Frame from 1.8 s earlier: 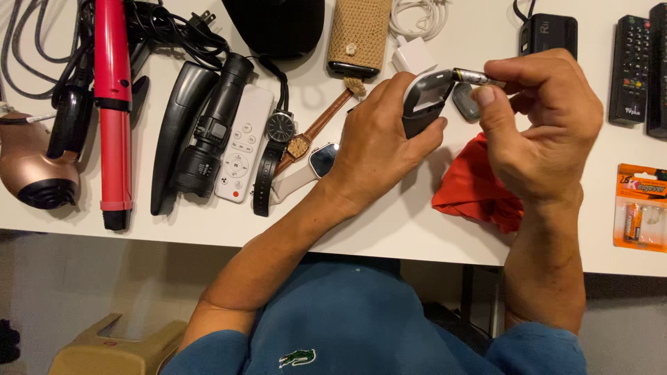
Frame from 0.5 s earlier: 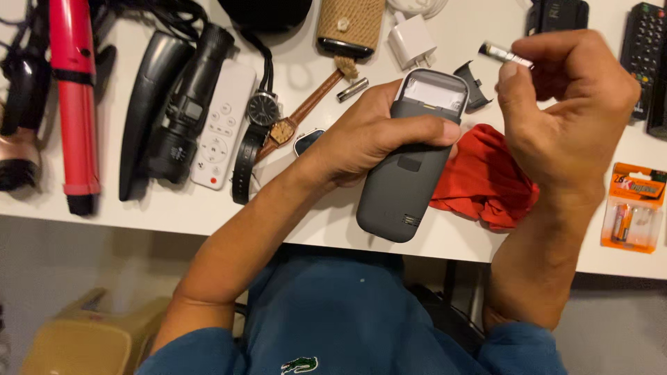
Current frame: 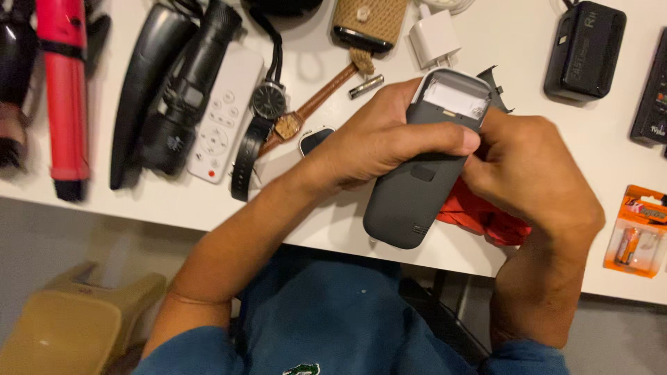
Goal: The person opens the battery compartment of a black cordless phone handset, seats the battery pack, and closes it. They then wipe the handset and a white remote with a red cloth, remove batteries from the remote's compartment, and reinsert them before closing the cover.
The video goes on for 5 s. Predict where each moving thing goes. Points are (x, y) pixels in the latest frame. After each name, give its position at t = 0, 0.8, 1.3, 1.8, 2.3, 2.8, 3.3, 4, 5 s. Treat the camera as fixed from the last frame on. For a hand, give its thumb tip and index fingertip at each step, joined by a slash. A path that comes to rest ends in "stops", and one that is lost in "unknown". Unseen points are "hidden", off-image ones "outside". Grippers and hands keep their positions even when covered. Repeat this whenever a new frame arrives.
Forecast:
white remote with dark gray back: (425, 159) (443, 169) (440, 161) (460, 150) (476, 154) (469, 149) (468, 158) (472, 108) (452, 108)
red cloth: (482, 211) (482, 211) (526, 199) (589, 123) (582, 92) (553, 78) (545, 87) (631, 202) (504, 203)
left hand: (471, 140)/(481, 122) (487, 143)/(485, 127) (482, 138)/(473, 129) (511, 127)/(508, 106) (533, 128)/(538, 104) (519, 125)/(525, 85) (513, 143)/(523, 105) (518, 77)/(524, 48) (503, 78)/(497, 76)
right hand: (462, 146)/(462, 133) (475, 153)/(491, 133) (509, 157)/(519, 151) (644, 111)/(619, 111) (549, 94)/(553, 89) (522, 135)/(517, 86) (515, 146)/(500, 106) (591, 158)/(585, 138) (507, 135)/(517, 118)

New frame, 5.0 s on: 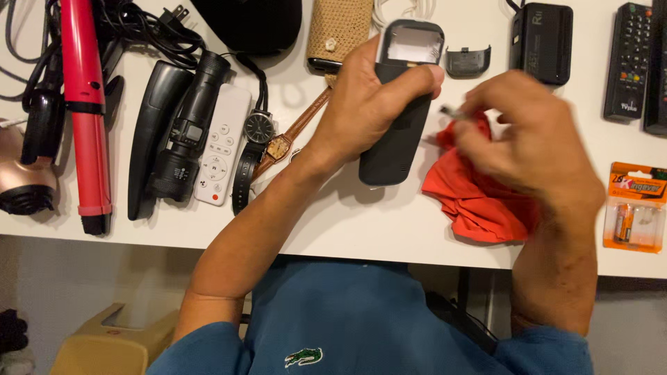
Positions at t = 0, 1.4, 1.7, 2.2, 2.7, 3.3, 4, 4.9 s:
white remote with dark gray back: (400, 104) (419, 131) (417, 125) (417, 123) (421, 126) (430, 140) (438, 144) (450, 191)
small black and silver battery: (451, 112) (462, 77) (456, 68) (438, 62) (453, 67) hidden hidden hidden
left hand: (435, 72)/(433, 72) (449, 78)/(459, 97) (444, 69)/(459, 80) (432, 61)/(449, 77) (443, 61)/(455, 78) (460, 88)/(468, 104) (473, 92)/(480, 98) (504, 164)/(501, 171)
right hand: (460, 123)/(466, 106) (468, 87)/(495, 77) (466, 83)/(489, 76) (460, 79)/(465, 67) (475, 77)/(484, 72) (498, 98)/(511, 91) (515, 98)/(512, 85) (451, 90)/(448, 95)

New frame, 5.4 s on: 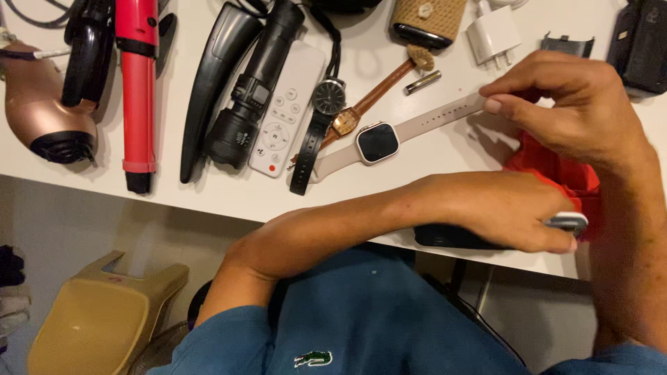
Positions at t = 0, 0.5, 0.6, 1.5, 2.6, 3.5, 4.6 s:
white remote with dark gray back: (498, 229) (495, 218) (494, 217) (516, 167) (484, 151) (485, 151) (498, 155)
small black and silver battery: (422, 82) (417, 83) (415, 86) outside (586, 108) hidden (618, 100)
left hand: (571, 249)/(552, 240) (555, 230)/(529, 222) (558, 230)/(536, 221) (601, 123)/(575, 140) (545, 74)/(541, 96) (540, 54)/(538, 112) (510, 84)/(534, 119)
right hand: (497, 108)/(495, 94) (441, 96)/(429, 69) (434, 95)/(426, 72) outside (560, 113)/(590, 108) (536, 118)/(544, 112) (559, 108)/(578, 76)

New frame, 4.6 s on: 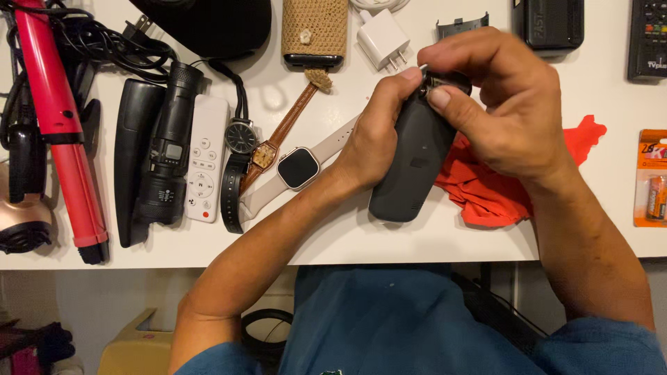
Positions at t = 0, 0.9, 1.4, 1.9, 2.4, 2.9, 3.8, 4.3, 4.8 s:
white remote with dark gray back: (419, 146) (417, 138) (408, 102) (445, 70) (508, 40) (471, 52) (460, 73) (457, 73) (464, 78)
small black and silver battery: hidden hidden (415, 36) outside hidden hidden hidden hidden hidden
small black and silver battery: (440, 84) (436, 81) (418, 49) outside hidden hidden hidden hidden hidden
left hand: (406, 77)/(445, 103) (409, 80)/(444, 75) (381, 52)/(420, 41) (412, 29)/(422, 33) (446, 334)/(492, 325) outside outside/(527, 373) (495, 359)/(525, 348) (433, 160)/(448, 146)
right hand: (437, 93)/(440, 60) (431, 87)/(419, 59) (407, 142)/(419, 28) (439, 108)/outside (485, 71)/outside (457, 81)/outside (438, 103)/outside (445, 108)/(494, 17) (450, 98)/(506, 12)

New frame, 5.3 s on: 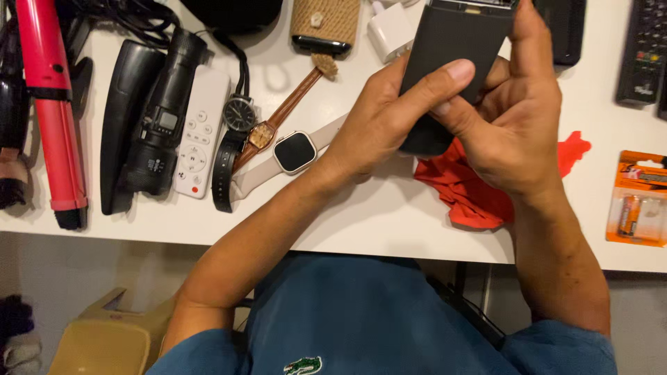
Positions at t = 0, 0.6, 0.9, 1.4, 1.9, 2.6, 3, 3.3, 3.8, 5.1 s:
white remote with dark gray back: (452, 68) (451, 66) (455, 103) (459, 117) (450, 77) (440, 66) (439, 68) (453, 90) (464, 117) (466, 120)
small black and silver battery: hidden outside outside outside (496, 3) outside outside (502, 15) (513, 54) hidden
small black and silver battery: (474, 2) (481, 5) (482, 8) (484, 13) (486, 17) outside outside (490, 30) (501, 66) hidden
red cloth: (474, 187) (503, 154) (552, 71) (545, 96) (636, 119) (538, 164) stops
dark gray battery cover: (463, 33) (463, 33) (463, 33) (463, 33) hidden hidden (508, 6) outside (531, 28) (508, 56)
left hand: (456, 70)/(466, 72) (468, 82)/(466, 69) (475, 131)/(478, 113) (475, 149)/(474, 136) (462, 111)/(460, 91) (441, 49)/(455, 71) (445, 61)/(455, 78) (465, 88)/(465, 105) (477, 118)/(477, 118) (484, 124)/(480, 140)
right hand: (437, 98)/outside (511, 155)/(507, 119) (540, 67)/(552, 11) (521, 49)/(515, 43) (641, 53)/(617, 54) (488, 51)/(493, 13) (505, 28)/outside outside (567, 2)/outside (530, 38)/(503, 19)

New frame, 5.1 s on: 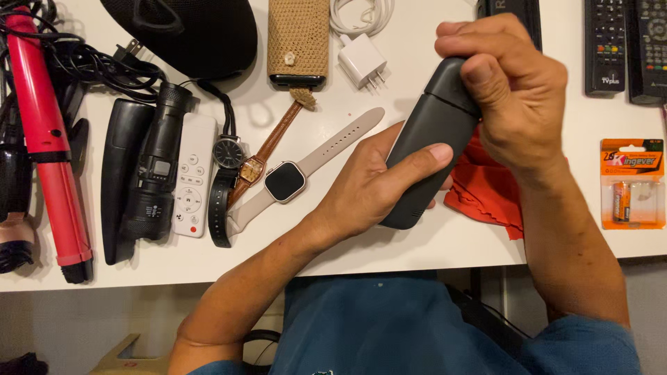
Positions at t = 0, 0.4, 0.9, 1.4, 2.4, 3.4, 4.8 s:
white remote with dark gray back: (429, 144) (430, 145) (415, 93) (439, 109) (396, 83) (413, 123) (415, 115)
red cloth: (486, 187) (486, 187) (486, 187) (486, 187) (466, 149) (439, 66) (475, 108)
dark gray battery cover: (456, 84) (454, 82) (440, 44) hidden hidden hidden hidden
left hand: (445, 147)/(449, 159) (442, 142)/(452, 151) (431, 133)/(429, 93) (402, 128)/(407, 52) (345, 74)/(412, 81) (374, 107)/(419, 127) (367, 86)/(432, 118)
right hand: (471, 69)/(449, 51) (493, 72)/(445, 52) (449, 117)/(483, 12) (465, 128)/(496, 86) (442, 181)/(451, 151) (471, 89)/(442, 46) (476, 113)/(492, 89)

